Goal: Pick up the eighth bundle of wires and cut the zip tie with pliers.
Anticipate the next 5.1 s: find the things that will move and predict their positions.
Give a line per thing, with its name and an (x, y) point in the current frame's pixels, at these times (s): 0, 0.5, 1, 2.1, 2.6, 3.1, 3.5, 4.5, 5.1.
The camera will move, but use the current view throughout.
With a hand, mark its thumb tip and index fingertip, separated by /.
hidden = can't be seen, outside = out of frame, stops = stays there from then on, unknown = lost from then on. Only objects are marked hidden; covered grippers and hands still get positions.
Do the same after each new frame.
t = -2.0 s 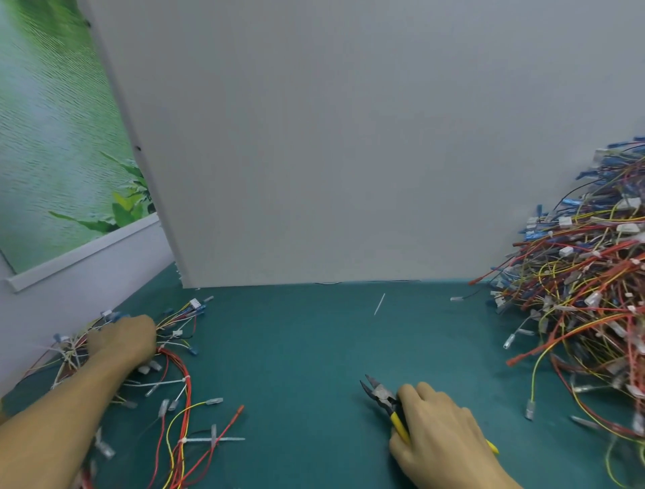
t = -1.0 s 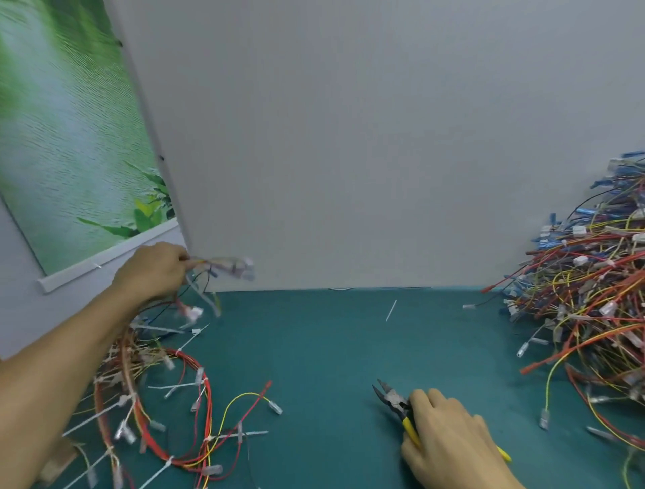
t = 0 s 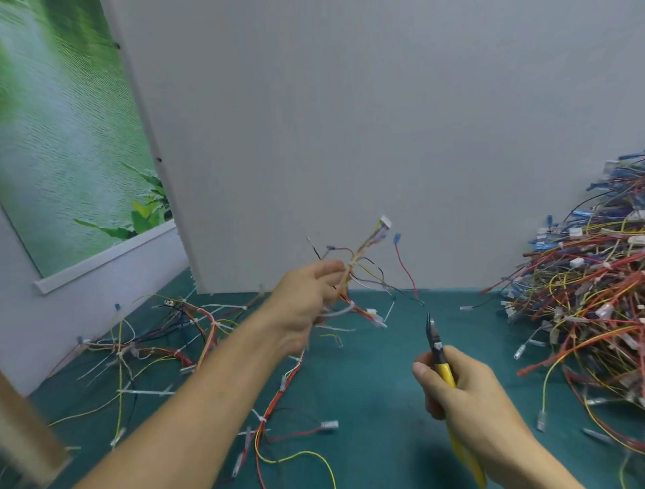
yellow-handled cutting pliers: (446, 378) (461, 378) (476, 380) (479, 380) (485, 380) (497, 372) (476, 382) (451, 326) (369, 336)
red and yellow zip-tied wire bundle: (277, 398) (315, 376) (326, 388) (345, 395) (345, 398) (353, 396) (342, 401) (339, 381) (325, 376)
small tangle of wire bundles: (176, 358) (196, 373) (204, 375) (196, 370) (191, 370) (189, 369) stops
left hand: (330, 303)/(347, 271) (404, 405)/(435, 356) (415, 429)/(453, 369) (312, 347)/(322, 354) (304, 332)/(312, 345) (293, 349)/(303, 344) (290, 350)/(299, 350) (294, 332)/(294, 346) (317, 351)/(319, 344)
right hand: (412, 368)/(418, 377) (429, 360)/(434, 371) (442, 371)/(449, 376) (446, 369)/(448, 369) (451, 368)/(456, 367) (463, 362)/(471, 359) (446, 371)/(449, 373) (415, 316)/(428, 311) (348, 329)/(349, 335)

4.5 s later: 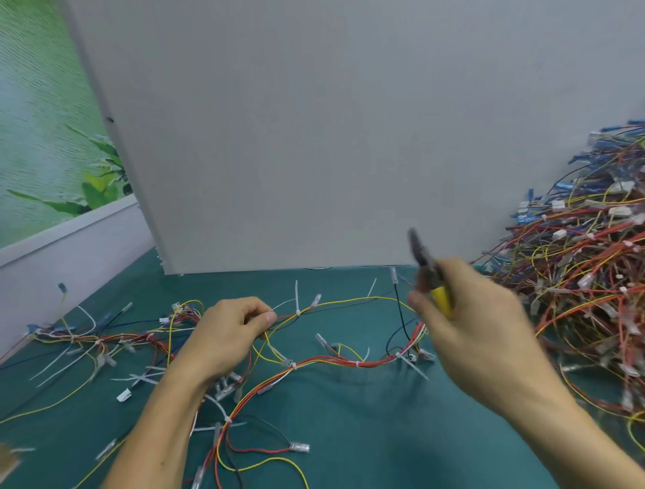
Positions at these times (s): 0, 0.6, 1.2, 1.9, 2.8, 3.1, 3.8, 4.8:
yellow-handled cutting pliers: (443, 300) (354, 314) (345, 326) (350, 329) (364, 319) (422, 311) (435, 364) (444, 349)
red and yellow zip-tied wire bundle: (322, 361) (309, 357) (308, 356) (305, 356) (311, 353) (333, 355) (331, 388) (339, 380)
small tangle of wire bundles: (156, 355) (150, 357) (153, 355) (154, 354) (152, 355) (155, 354) (142, 365) (69, 386)
left hand: (274, 312)/(274, 326) (299, 331)/(301, 324) (293, 307)/(304, 311) (294, 316)/(307, 319) (281, 317)/(292, 321) (274, 320)/(282, 321) (203, 371)/(226, 340) (83, 425)/(136, 402)
right hand: (405, 291)/(419, 286) (332, 307)/(334, 313) (319, 320)/(328, 332) (316, 322)/(320, 329) (343, 296)/(365, 314) (395, 291)/(405, 300) (425, 356)/(427, 352) (444, 354)/(441, 348)

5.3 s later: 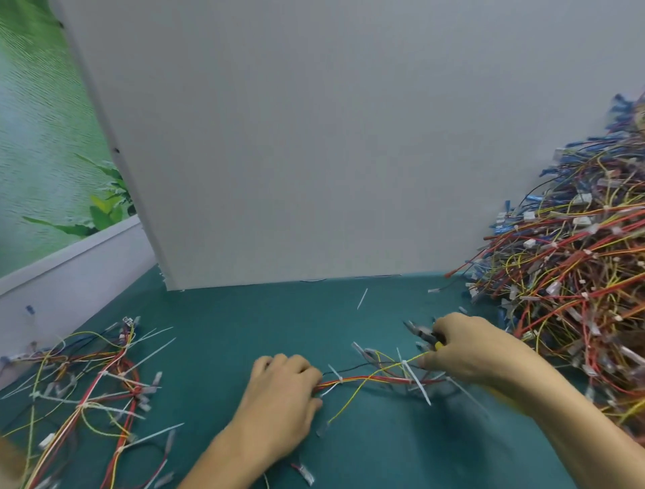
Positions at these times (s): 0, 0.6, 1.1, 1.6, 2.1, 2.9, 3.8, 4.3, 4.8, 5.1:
yellow-handled cutting pliers: (445, 351) (432, 367) (436, 277) (405, 322) (514, 306) (511, 358) (547, 364) (490, 350) (404, 397) (428, 423)
red and yellow zip-tied wire bundle: (343, 381) (338, 386) (341, 365) (340, 373) (343, 367) (329, 369) (322, 382) (303, 372) (310, 386) (326, 404)
left hand: (323, 390)/(323, 374) (390, 398)/(397, 380) (330, 318)/(321, 291) (290, 369)/(306, 368) (260, 358)/(277, 359) (235, 354)/(253, 349) (445, 344)/(441, 347) (401, 366)/(399, 366) (257, 333)/(227, 363) (272, 313)/(264, 330)
right hand: (415, 356)/(440, 352) (422, 364)/(419, 362) (399, 271)/(405, 283) (368, 311)/(388, 316) (482, 319)/(490, 319) (493, 382)/(499, 367) (527, 384)/(524, 376) (462, 346)/(482, 348) (379, 397)/(381, 392) (406, 433)/(416, 420)

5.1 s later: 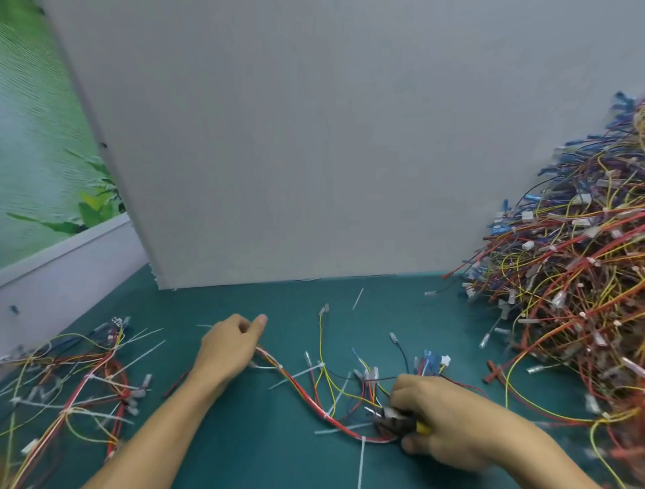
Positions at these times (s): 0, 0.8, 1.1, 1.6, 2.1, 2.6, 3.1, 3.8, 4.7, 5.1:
yellow-handled cutting pliers: (421, 429) (376, 354) (349, 372) (367, 272) (403, 292) (549, 278) (435, 446) (435, 403) (464, 387) (396, 354)
red and yellow zip-tied wire bundle: (317, 408) (324, 440) (326, 431) (310, 437) (318, 449) (317, 447) (317, 447) (318, 444) (322, 431) (320, 443)
left hand: (264, 315)/(255, 332) (268, 322)/(255, 363) (275, 356)/(259, 369) (255, 361)/(274, 344) (262, 376)/(282, 354) (253, 379)/(269, 356) (256, 374)/(266, 352) (258, 375)/(267, 353) (391, 413)/(419, 401) (382, 430)/(413, 426)
right hand: (399, 439)/(409, 426) (353, 353)/(372, 350) (326, 375)/(339, 370) (347, 252)/(351, 258) (373, 279)/(386, 281) (558, 230)/(552, 238) (428, 461)/(409, 461) (410, 420)/(423, 404) (412, 390)/(429, 393) (362, 358)/(385, 362)

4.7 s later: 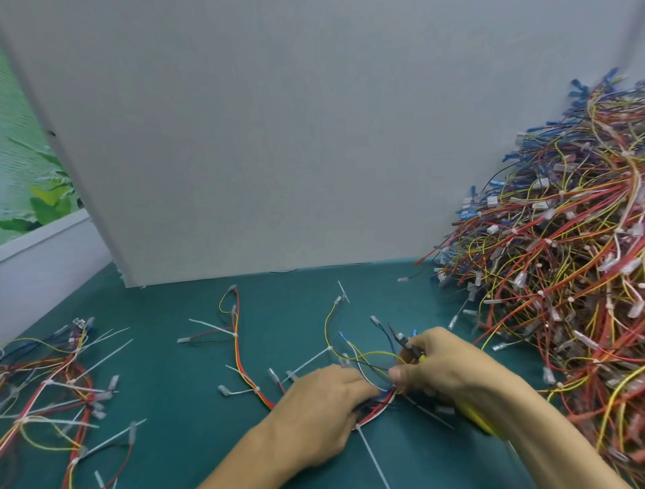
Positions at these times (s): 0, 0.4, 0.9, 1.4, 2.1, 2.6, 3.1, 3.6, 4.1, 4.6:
yellow-handled cutting pliers: (433, 368) (369, 341) (351, 323) (341, 350) (395, 314) (430, 377) (457, 342) (426, 403) (442, 358) (407, 409)
red and yellow zip-tied wire bundle: (297, 420) (294, 432) (301, 434) (299, 431) (298, 435) (299, 439) (302, 440) (301, 441) (295, 441) (296, 439)
left hand: (365, 397)/(391, 385) (355, 414)/(386, 408) (346, 414)/(358, 418) (345, 416)/(349, 420) (333, 422)/(376, 385) (315, 451)/(358, 424) (359, 439)/(362, 401) (376, 416)/(370, 420) (374, 410)/(381, 412) (370, 410)/(377, 407)
right hand: (385, 374)/(401, 376) (336, 346)/(358, 349) (318, 329)/(337, 332) (313, 374)/(329, 361) (354, 311)/(370, 308) (408, 381)/(408, 364) (415, 322)/(431, 333) (413, 418)/(406, 381) (405, 357)/(422, 367) (393, 419)/(389, 405)

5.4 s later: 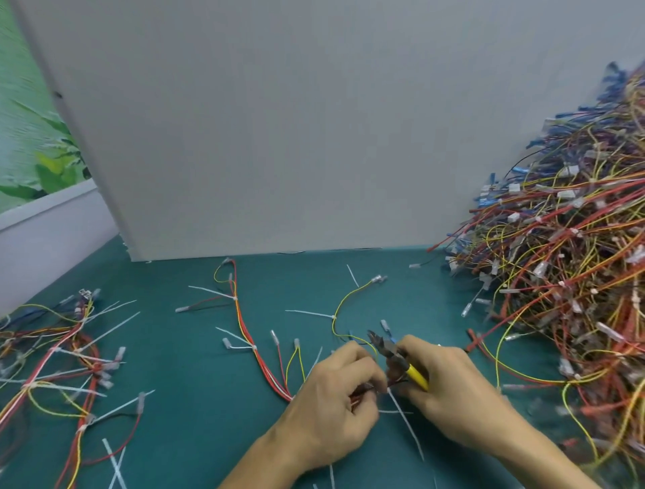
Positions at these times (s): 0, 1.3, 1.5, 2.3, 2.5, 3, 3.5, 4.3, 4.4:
yellow-handled cutting pliers: (413, 374) (430, 394) (431, 391) (436, 395) (437, 396) (436, 394) (430, 391) (437, 394) (437, 393)
left hand: (370, 387)/(383, 389) (366, 361)/(366, 377) (365, 362)/(363, 376) (366, 365)/(367, 379) (370, 370)/(379, 380) (367, 362)/(370, 377) (368, 361)/(377, 370) stops
right hand: (394, 385)/(398, 378) (430, 393)/(434, 391) (430, 386)/(436, 387) (441, 396)/(451, 394) (444, 397)/(454, 395) (444, 396)/(456, 394) (430, 385)/(428, 381) (436, 388)/(415, 376) (437, 387)/(419, 375)

